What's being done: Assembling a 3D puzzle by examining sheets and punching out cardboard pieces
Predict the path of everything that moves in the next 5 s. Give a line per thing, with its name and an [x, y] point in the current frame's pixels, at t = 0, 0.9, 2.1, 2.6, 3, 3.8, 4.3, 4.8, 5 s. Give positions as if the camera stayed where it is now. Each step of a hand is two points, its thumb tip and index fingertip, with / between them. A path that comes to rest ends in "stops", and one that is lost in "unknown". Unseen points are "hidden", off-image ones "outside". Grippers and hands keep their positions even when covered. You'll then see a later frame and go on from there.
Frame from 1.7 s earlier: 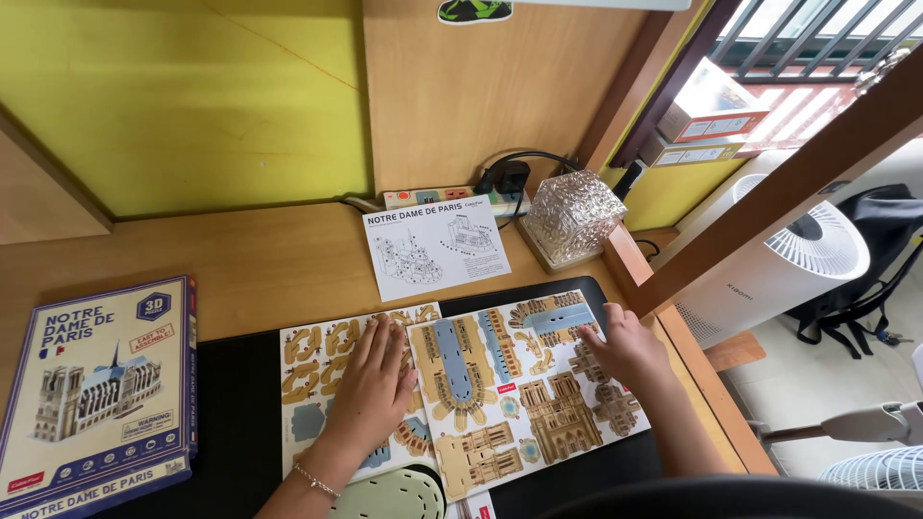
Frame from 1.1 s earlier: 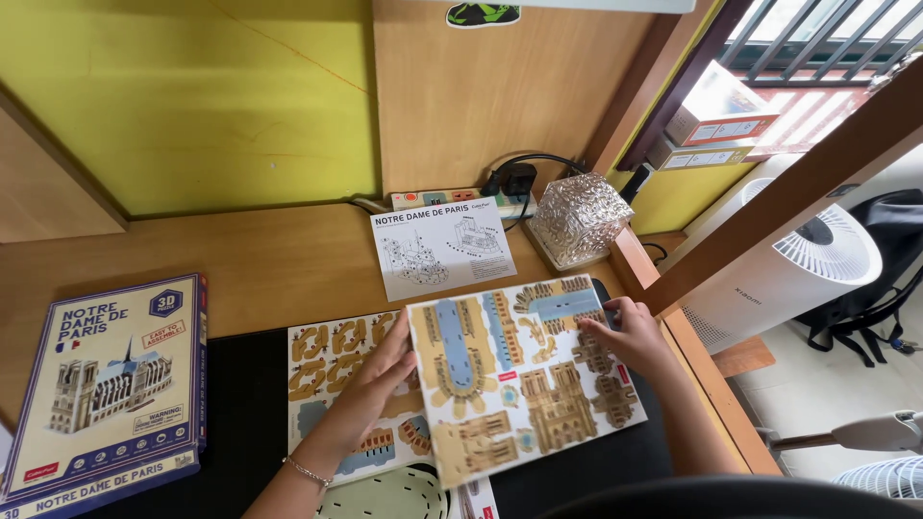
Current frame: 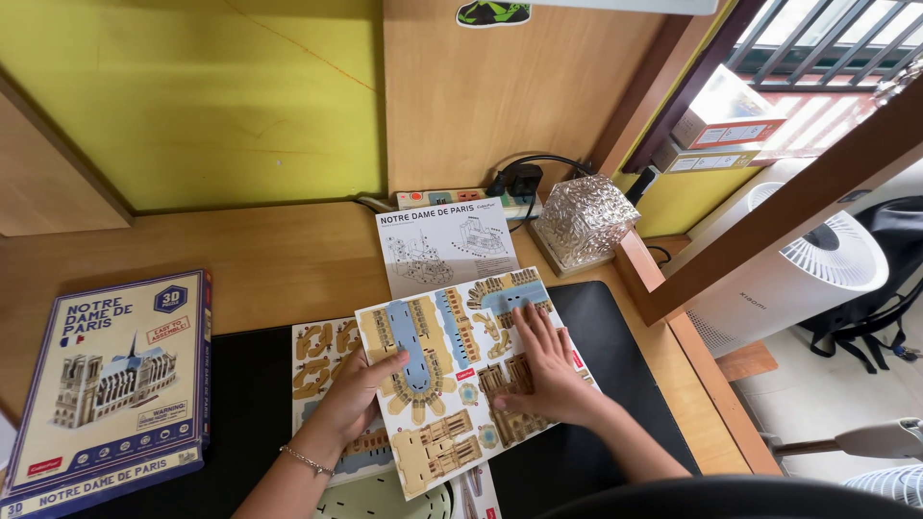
cardboard twin-tower facade piece: [516, 401] [515, 404] [516, 403] [515, 403] [516, 402] [515, 402] [516, 403] [519, 412] [518, 423]
left hand: [410, 356]/[412, 343] [408, 355]/[409, 346] [417, 376]/[429, 351] [418, 379]/[428, 350] [418, 379]/[429, 350] [414, 378]/[426, 354] [418, 378]/[429, 359] stops
right hand: [491, 404]/[515, 309] [517, 398]/[540, 305] [516, 398]/[538, 308] [516, 398]/[536, 308] [516, 398]/[537, 308] [516, 398]/[537, 308] [517, 397]/[537, 310] [525, 357]/[537, 287] [521, 269]/[531, 248]

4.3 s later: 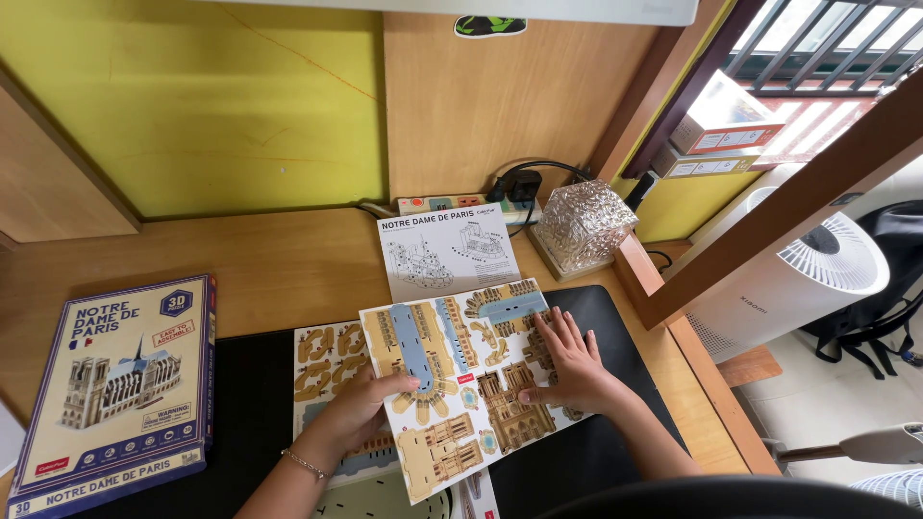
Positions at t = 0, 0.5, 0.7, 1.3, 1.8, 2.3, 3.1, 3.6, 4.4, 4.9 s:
puzzle sheet with blue roof and cathedral pieces: [476, 385] [479, 390] [484, 395] [477, 392] [473, 378] [472, 377] [469, 375] [469, 375] [462, 357] [475, 377]
cardboard twin-tower facade piece: [516, 407] [518, 416] [518, 427] [517, 424] [516, 402] [512, 400] [514, 398] [512, 396] [510, 372] [556, 394]
left hand: [419, 382]/[430, 363] [414, 385]/[428, 365] [417, 388]/[431, 366] [420, 386]/[429, 364] [418, 378]/[429, 352] [415, 374]/[426, 351] [413, 372]/[423, 346] [410, 371]/[423, 346] [402, 363]/[395, 371] [406, 374]/[420, 351]
right hand: [518, 401]/[537, 315] [526, 361]/[538, 292] [521, 274]/[532, 253] [505, 242]/[507, 259] [505, 330]/[499, 317] [519, 420]/[515, 407] [521, 437]/[516, 397] [534, 410]/[525, 394] [492, 430]/[532, 368] [551, 438]/[592, 410]

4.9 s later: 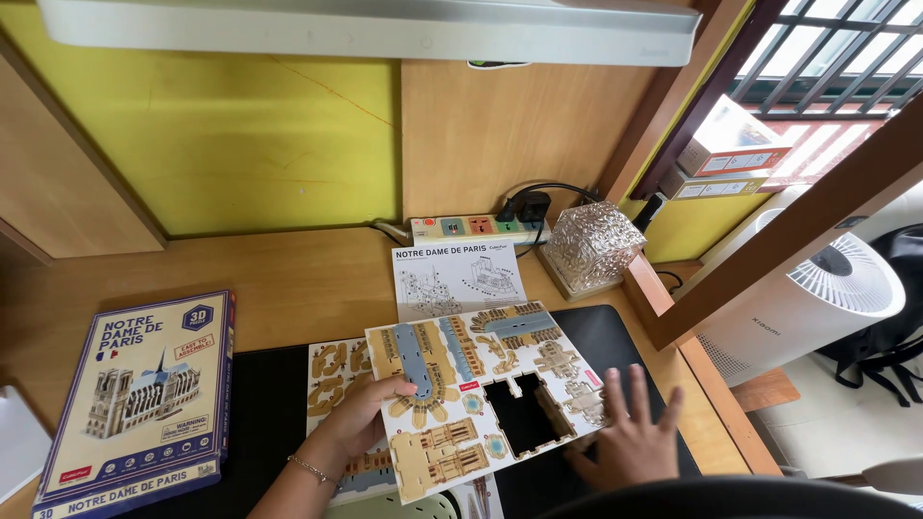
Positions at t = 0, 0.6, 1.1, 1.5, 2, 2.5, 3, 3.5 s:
puzzle sheet with blue roof and cathedral pieces: [483, 392] [489, 393] [495, 416] stops
cardboard twin-tower facade piece: [565, 411] [613, 435] [615, 381] [619, 340] [594, 346] [585, 346] stops
left hand: [415, 388]/[429, 366] [416, 391]/[432, 369] [421, 403]/[438, 385] stops
right hand: [560, 456]/[600, 428] [603, 428]/[623, 393] [602, 397]/[632, 369] [627, 353]/[635, 336] [607, 356]/[617, 349] [595, 357]/[597, 343] stops

